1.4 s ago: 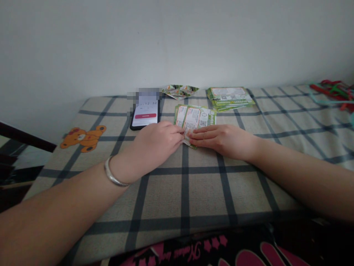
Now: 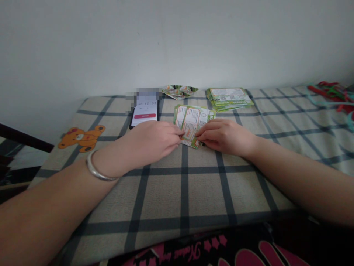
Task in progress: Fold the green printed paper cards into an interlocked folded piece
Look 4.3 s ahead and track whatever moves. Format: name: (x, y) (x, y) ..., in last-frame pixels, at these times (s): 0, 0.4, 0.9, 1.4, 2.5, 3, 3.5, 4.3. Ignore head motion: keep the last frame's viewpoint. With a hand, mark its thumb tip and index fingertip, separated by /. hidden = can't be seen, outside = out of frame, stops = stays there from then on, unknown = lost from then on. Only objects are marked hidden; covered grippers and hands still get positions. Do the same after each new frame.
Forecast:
left hand: (180, 144)/(182, 144) (183, 144)/(182, 141) (185, 143)/(182, 140) (183, 141)/(180, 140) (180, 138)/(175, 141) (183, 140)/(179, 145) stops
right hand: (202, 142)/(197, 143) (203, 139)/(200, 140) (202, 137)/(202, 138) (198, 144)/(194, 139) (198, 137)/(200, 138) (200, 138)/(203, 139) (197, 138)/(201, 139) (193, 143)/(193, 145)

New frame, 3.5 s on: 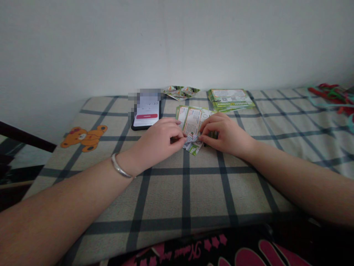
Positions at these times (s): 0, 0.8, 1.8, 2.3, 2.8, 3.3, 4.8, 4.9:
left hand: (186, 139)/(183, 143) (186, 140)/(184, 145) (184, 141)/(186, 133) (187, 140)/(187, 141) (184, 143)/(186, 142) (183, 144)/(190, 146) (179, 147)/(185, 149) (178, 148)/(186, 150)
right hand: (199, 139)/(203, 140) (195, 144)/(195, 145) (197, 139)/(196, 138) (196, 140)/(194, 140) (195, 142)/(195, 142) (194, 142)/(195, 140) (205, 143)/(198, 147) (207, 143)/(199, 148)

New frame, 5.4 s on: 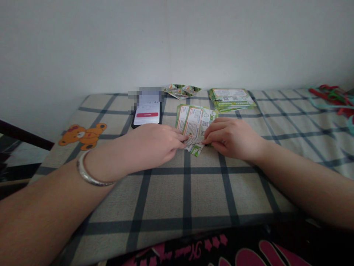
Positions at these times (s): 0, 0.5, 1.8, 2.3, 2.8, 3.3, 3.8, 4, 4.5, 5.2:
partly folded green printed paper card: (194, 146) (194, 146) (195, 145) (194, 144) (195, 138) (195, 138) (193, 138) (192, 136) (191, 134) (194, 138)
left hand: (177, 149)/(187, 148) (178, 150)/(185, 152) (187, 142)/(193, 131) (186, 145)/(191, 133) (191, 137)/(189, 135) (191, 138)/(189, 139) (188, 134)/(185, 136) (187, 132)/(183, 134) (185, 130)/(182, 132) (189, 136)/(188, 136)
right hand: (211, 141)/(204, 147) (213, 140)/(204, 146) (208, 139)/(202, 142) (202, 139)/(201, 138) (203, 137)/(203, 138) (204, 139)/(204, 141) (200, 141)/(199, 139) (200, 137)/(199, 137) (197, 132)/(198, 134) (195, 139)/(195, 137)

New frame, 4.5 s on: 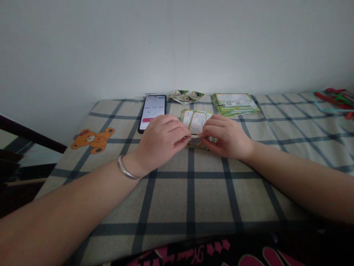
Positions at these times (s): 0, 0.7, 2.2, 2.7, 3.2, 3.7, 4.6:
left hand: (190, 137)/(187, 138) (194, 143)/(193, 142) (186, 139)/(190, 141) (186, 141)/(188, 143) (186, 144)/(185, 143) (188, 146)/(183, 145) (190, 139)/(183, 144)
right hand: (202, 139)/(202, 140) (200, 146)/(200, 143) (206, 144)/(200, 144) (207, 139)/(202, 140) (204, 144)/(201, 144) (204, 144)/(204, 144) (199, 139)/(203, 142)

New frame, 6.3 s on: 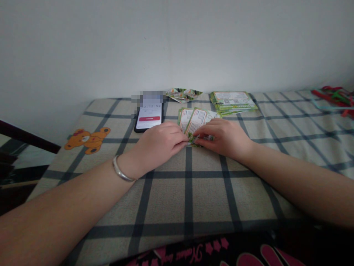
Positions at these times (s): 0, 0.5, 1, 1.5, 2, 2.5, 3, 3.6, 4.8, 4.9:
left hand: (186, 144)/(186, 143) (186, 140)/(189, 138) (185, 140)/(189, 138) (189, 142)/(190, 139) (190, 147)/(191, 139) (190, 147)/(190, 138) (188, 145)/(190, 139) (184, 147)/(180, 150) (183, 150)/(184, 152) (184, 151)/(184, 153)
right hand: (197, 141)/(195, 136) (196, 140)/(192, 138) (194, 140)/(192, 137) (195, 141)/(193, 139) (195, 139)/(193, 139) (199, 141)/(196, 142) (198, 147)/(193, 148) (200, 146)/(193, 149) (203, 147)/(198, 147) (204, 146)/(199, 146)

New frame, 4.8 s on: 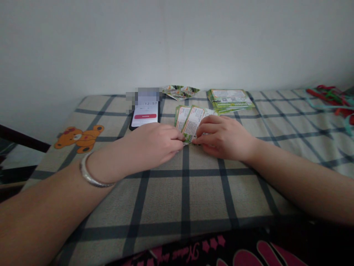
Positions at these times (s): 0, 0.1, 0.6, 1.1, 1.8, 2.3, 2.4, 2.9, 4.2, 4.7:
left hand: (180, 149)/(181, 151) (181, 149)/(181, 151) (181, 149)/(181, 151) (179, 151)/(180, 152) (178, 151)/(179, 154) (184, 147)/(180, 148) (183, 146)/(180, 145) (185, 147)/(184, 138) (183, 134)/(184, 124) (185, 132)/(186, 129)
right hand: (201, 145)/(195, 145) (202, 144)/(197, 144) (203, 145)/(199, 145) (205, 143)/(201, 144) (206, 142)/(201, 143) (199, 142)/(199, 142) (196, 143)/(196, 141) (194, 140)/(192, 138) (196, 138)/(192, 137) (197, 138)/(194, 135)

